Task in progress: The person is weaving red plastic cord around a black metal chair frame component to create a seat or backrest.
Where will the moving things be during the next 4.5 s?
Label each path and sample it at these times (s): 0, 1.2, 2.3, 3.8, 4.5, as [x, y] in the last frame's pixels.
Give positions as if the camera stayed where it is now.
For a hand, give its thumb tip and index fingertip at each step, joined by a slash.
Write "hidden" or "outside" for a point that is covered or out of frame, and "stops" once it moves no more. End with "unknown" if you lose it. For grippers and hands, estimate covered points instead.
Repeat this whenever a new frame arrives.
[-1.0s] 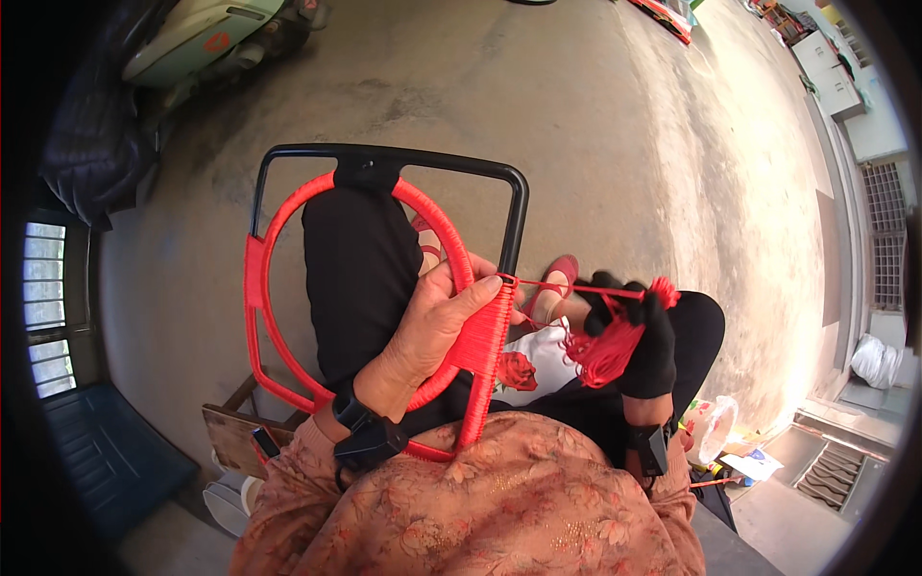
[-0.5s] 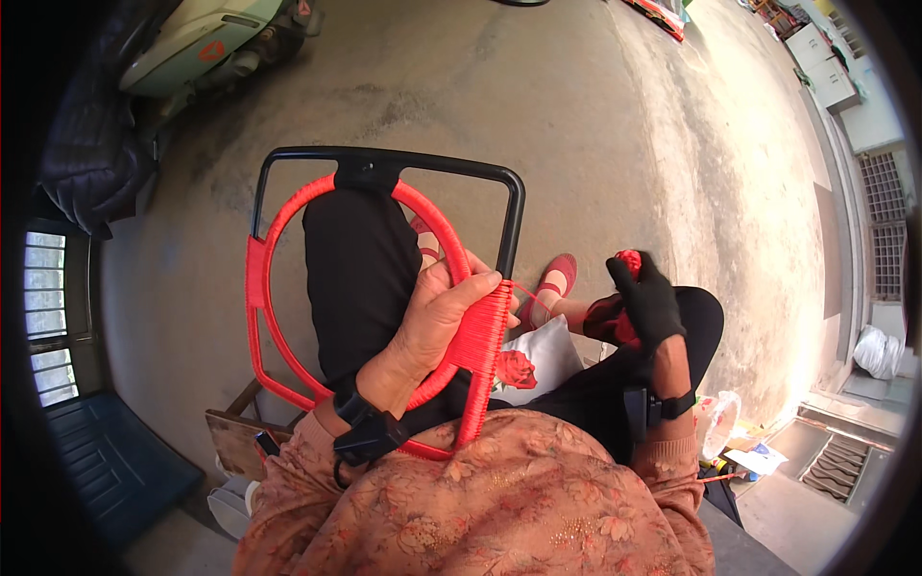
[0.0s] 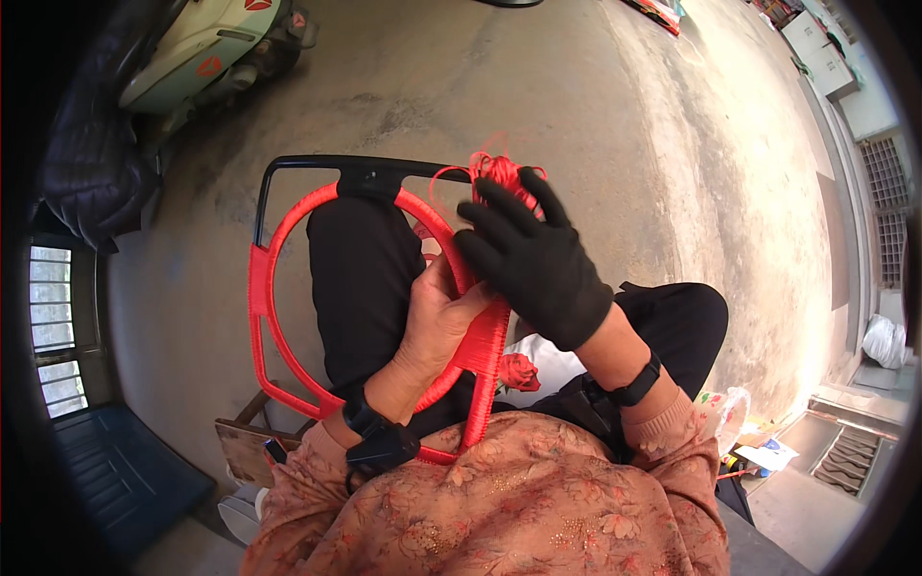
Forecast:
bundle of red plastic cord: [504, 187] [605, 298] [635, 294] [706, 311] [585, 334]
left hand: [495, 274]/[486, 244] [496, 281]/[494, 279] [486, 272]/[488, 277] [489, 271]/[488, 272] [490, 270]/[491, 255]
right hand: [493, 265]/[466, 238] [606, 252]/[587, 232] [629, 253]/[616, 254] [730, 294]/[724, 274] [561, 324]/[556, 329]

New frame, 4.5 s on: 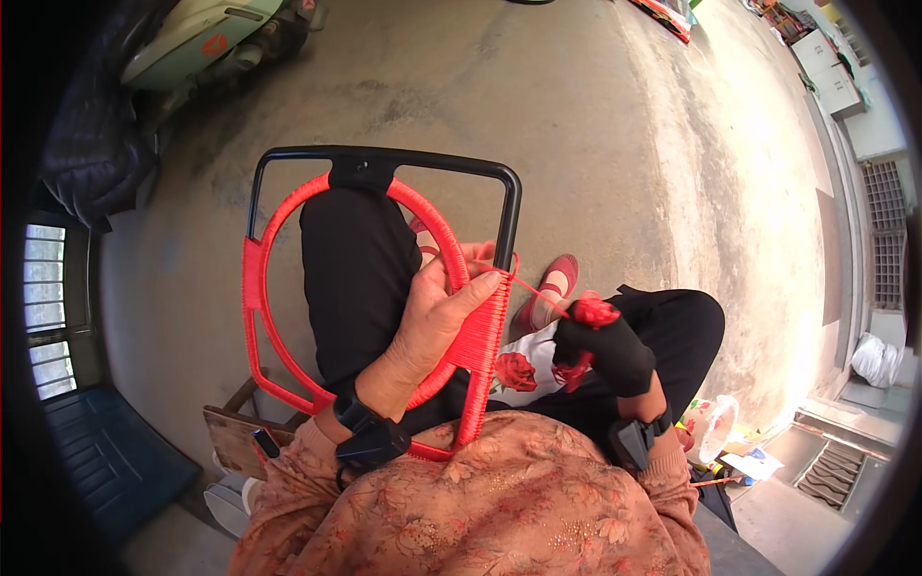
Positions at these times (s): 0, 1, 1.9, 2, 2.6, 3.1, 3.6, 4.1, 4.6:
black metal chair frame wrapped in red cord: [452, 256] [462, 265] [494, 251] [505, 242] [567, 331] [458, 278] [414, 270] [390, 301] [388, 310]
bundle of red plastic cord: [583, 338] [597, 298] [561, 305] [567, 308] [594, 252] [589, 268] [572, 265] [539, 281] [535, 288]
left hand: [494, 270]/[494, 254] [499, 279]/[501, 279] [514, 270]/[507, 277] [528, 275]/[526, 274] [438, 317]/[435, 278] outside [440, 574]/outside [459, 549]/[461, 565] [460, 550]/[438, 565]
right hand: [561, 327]/[555, 332] [593, 256]/[591, 277] [525, 285]/[506, 290] [535, 288]/[507, 294] [597, 244]/[570, 244] [593, 182]/[563, 185] [551, 181]/[508, 185] [498, 203]/[456, 212] unknown

